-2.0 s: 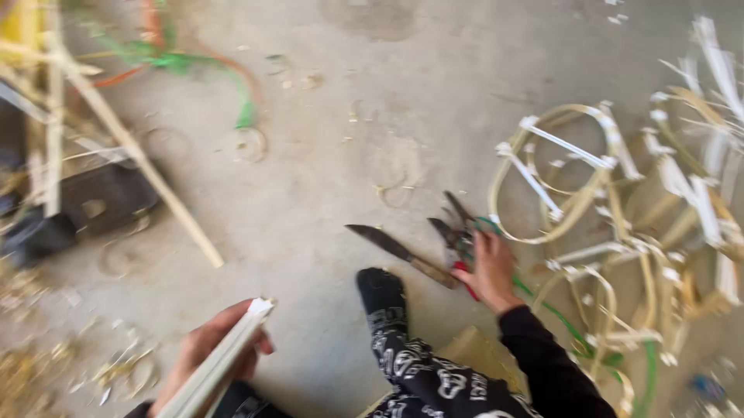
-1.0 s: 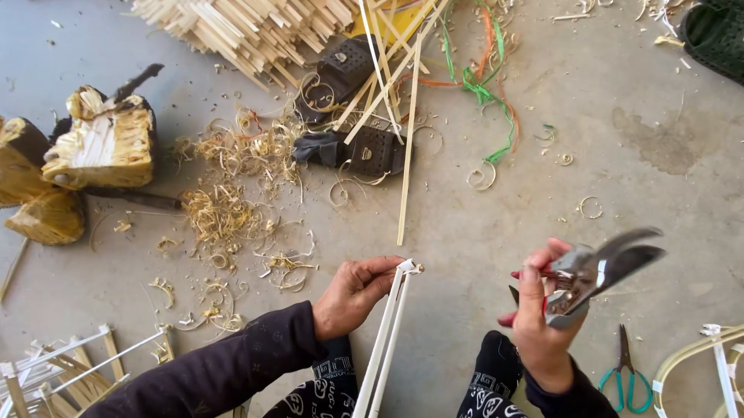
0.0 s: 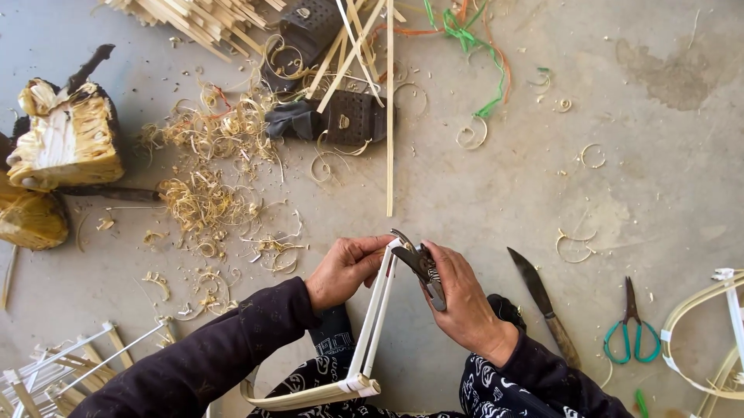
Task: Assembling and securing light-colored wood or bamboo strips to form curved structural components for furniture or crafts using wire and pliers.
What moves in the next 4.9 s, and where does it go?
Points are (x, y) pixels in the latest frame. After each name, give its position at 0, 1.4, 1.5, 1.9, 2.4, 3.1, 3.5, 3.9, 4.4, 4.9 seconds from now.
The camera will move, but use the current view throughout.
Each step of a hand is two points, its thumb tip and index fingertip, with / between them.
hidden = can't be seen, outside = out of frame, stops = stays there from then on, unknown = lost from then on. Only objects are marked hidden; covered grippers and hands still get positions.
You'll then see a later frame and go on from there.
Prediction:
red-handled pruning shears: (423, 268) (462, 241) (472, 241) (477, 233) (479, 245) (458, 268) (448, 276) (432, 262) (443, 238) (443, 238)
D-shaped bamboo frame: (343, 346) (357, 308) (371, 255) (401, 303) (381, 329) (378, 336) (374, 339) (365, 333) (427, 214) (460, 253)
left hand: (387, 256)/(403, 243) (359, 223)/(369, 204) (340, 199)/(341, 175) (414, 257)/(428, 236) (411, 240)/(428, 227) (410, 256)/(429, 247) (412, 267)/(431, 255) (408, 263)/(427, 254) (358, 158)/(367, 130) (453, 256)/(476, 194)
right hand: (423, 283)/(426, 240) (443, 246)/(447, 243) (449, 248)/(442, 237) (442, 246)/(440, 237) (454, 258)/(464, 232) (452, 276)/(457, 242) (443, 286)/(447, 247) (427, 268)/(435, 255) (473, 245)/(454, 223) (474, 251)/(461, 243)

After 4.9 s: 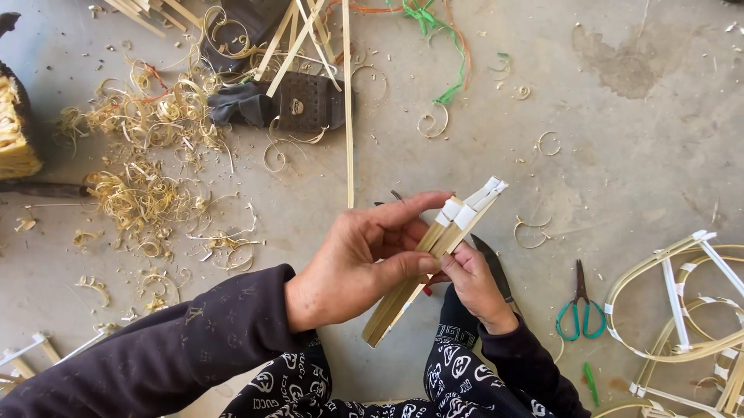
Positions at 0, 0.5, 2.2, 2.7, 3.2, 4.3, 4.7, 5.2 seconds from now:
red-handled pruning shears: (418, 238) (418, 238) hidden hidden (344, 355) outside stops
wooden-handled knife: (498, 275) (498, 275) (498, 275) (498, 275) (498, 275) (498, 275) (498, 275) (486, 286)
D-shaped bamboo frame: (432, 255) (673, 240) hidden hidden hidden outside stops
D-shaped bamboo frame: hidden hidden outside outside outside outside (205, 367) (226, 369)
left hand: (432, 264)/(453, 198) (368, 275)/(370, 245) outside (123, 415)/(132, 406) outside outside/(186, 379) (169, 390)/(168, 356) (186, 388)/(190, 358)
right hand: (443, 251)/(429, 243) (649, 270)/(640, 253) unknown

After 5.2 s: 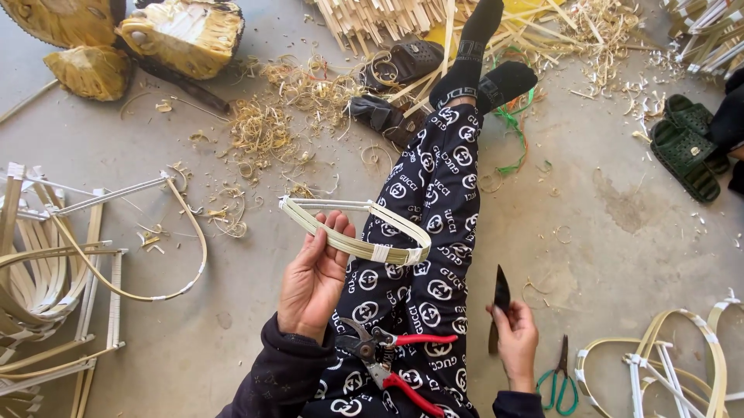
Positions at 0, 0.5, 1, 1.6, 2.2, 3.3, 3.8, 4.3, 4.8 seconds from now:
wooden-handled knife: (499, 308) (436, 320) (405, 326) (415, 319) (410, 317) (404, 312) (396, 327) (501, 311) (481, 343)
D-shaped bamboo frame: (355, 230) (341, 229) (335, 227) (348, 232) (347, 230) (318, 238) (322, 246) (335, 211) (424, 307)
left hand: (315, 234)/(324, 218) (310, 237)/(311, 222) (310, 242)/(311, 229) (319, 246)/(320, 232) (315, 242)/(319, 229) (307, 241)/(306, 226) (311, 245)/(313, 228) (343, 273)/(352, 255) (371, 400)/(389, 398)
right hand: (497, 310)/(501, 302) (432, 313)/(440, 274) (400, 313)/(435, 256) (405, 301)/(429, 248) (401, 305)/(428, 247) (399, 313)/(424, 253) (396, 324)/(395, 276) (502, 255)/(532, 231) (438, 288)/(435, 276)

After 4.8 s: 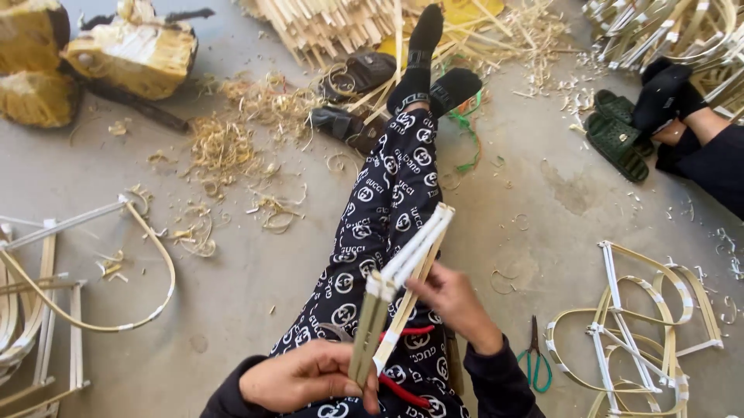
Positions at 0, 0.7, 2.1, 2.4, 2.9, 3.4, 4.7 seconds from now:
red-handled pruning shears: (386, 360) (386, 360) (432, 332) (453, 316) (426, 286) (580, 324) (402, 345)
D-shaped bamboo frame: (398, 296) (376, 268) (377, 378) (336, 324) (405, 355) (382, 377) (364, 403)
left hand: (355, 389)/(372, 384) (319, 253)/(297, 203) (367, 323)/(384, 315) (275, 262)/(279, 230) (403, 312)/(408, 287) (383, 328)/(398, 315) (367, 344)/(386, 332)
right hand: (411, 281)/(407, 270) (397, 326)/(399, 313) (448, 315)/(451, 302) (430, 337)/(426, 290) (394, 322)/(390, 308) (520, 319)/(554, 284) (407, 349)/(404, 326)

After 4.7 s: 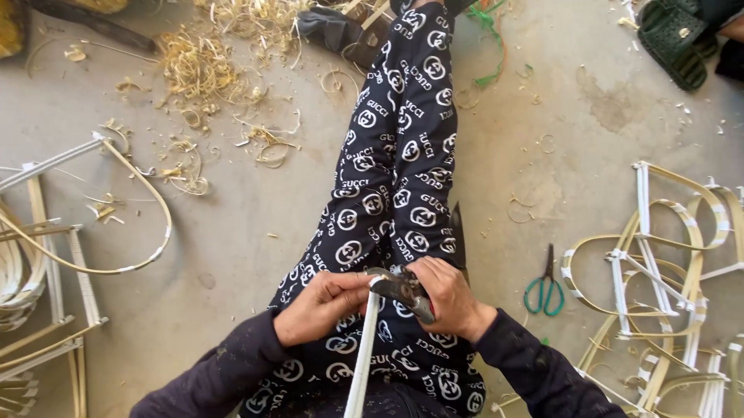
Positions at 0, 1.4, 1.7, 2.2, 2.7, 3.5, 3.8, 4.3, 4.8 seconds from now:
red-handled pruning shears: (407, 293) (385, 310) (385, 310) (385, 310) (385, 310) (385, 310) (385, 310) (385, 310) (461, 274)
D-shaped bamboo frame: (365, 351) (498, 265) (461, 212) (427, 241) hidden hidden hidden hidden hidden
D-shaped bamboo frame: (87, 206) (87, 206) (87, 206) (87, 206) (60, 205) (390, 232) (352, 332) (383, 353) (378, 354)
left hand: (369, 292)/(389, 279) (407, 370)/(415, 364) (354, 245)/(362, 199) (377, 250)/(381, 205) (181, 221)/(149, 202) (280, 355)/(310, 343) (349, 290)/(368, 255) (384, 300)/(402, 269) (373, 304)/(391, 293)
right hand: (413, 295)/(410, 272) (460, 251)/(444, 235) (485, 301)/(486, 267) (439, 363)/(454, 326) (535, 247)/(525, 247) (430, 234)/(408, 217) (376, 292)/(365, 284) (396, 325)/(396, 277) (448, 295)/(459, 251)

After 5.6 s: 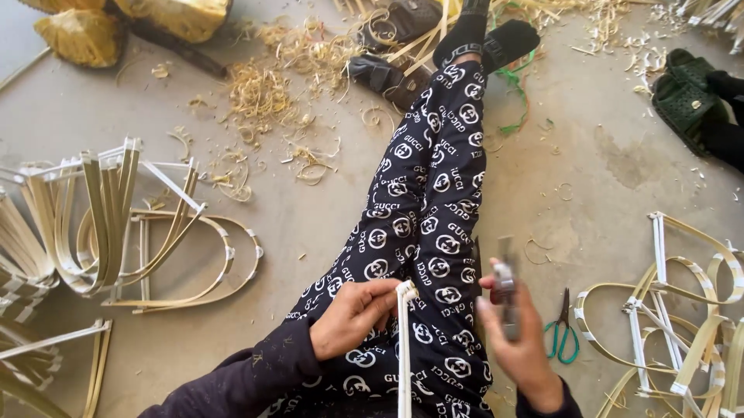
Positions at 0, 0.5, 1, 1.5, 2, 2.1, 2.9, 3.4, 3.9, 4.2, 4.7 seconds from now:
red-handled pruning shears: (505, 290) (421, 284) (402, 276) (402, 276) (402, 276) (402, 276) (476, 292) (429, 323) (426, 306) (479, 274) (453, 270)
D-shaped bamboo frame: (403, 352) (393, 345) (411, 347) (390, 343) (372, 340) (371, 344) (357, 346) (384, 340) (402, 346) (353, 322) (411, 319)
left hand: (397, 296)/(411, 294) (399, 268)/(415, 255) (412, 274)/(421, 257) (410, 271)/(418, 254) (407, 270)/(415, 253) (403, 266)/(411, 251) (387, 297)/(406, 289) (399, 314)/(421, 302) (393, 304)/(412, 296) (315, 224)/(328, 196) (385, 337)/(414, 299)
right hand: (474, 304)/(484, 268) (429, 291)/(438, 256) (424, 277)/(428, 267) (424, 275)/(428, 264) (421, 273)/(423, 260) (420, 267)/(420, 256) (458, 310)/(466, 269) (432, 334)/(432, 283) (431, 313)/(429, 288) (450, 277)/(452, 276) (418, 280)/(413, 268)

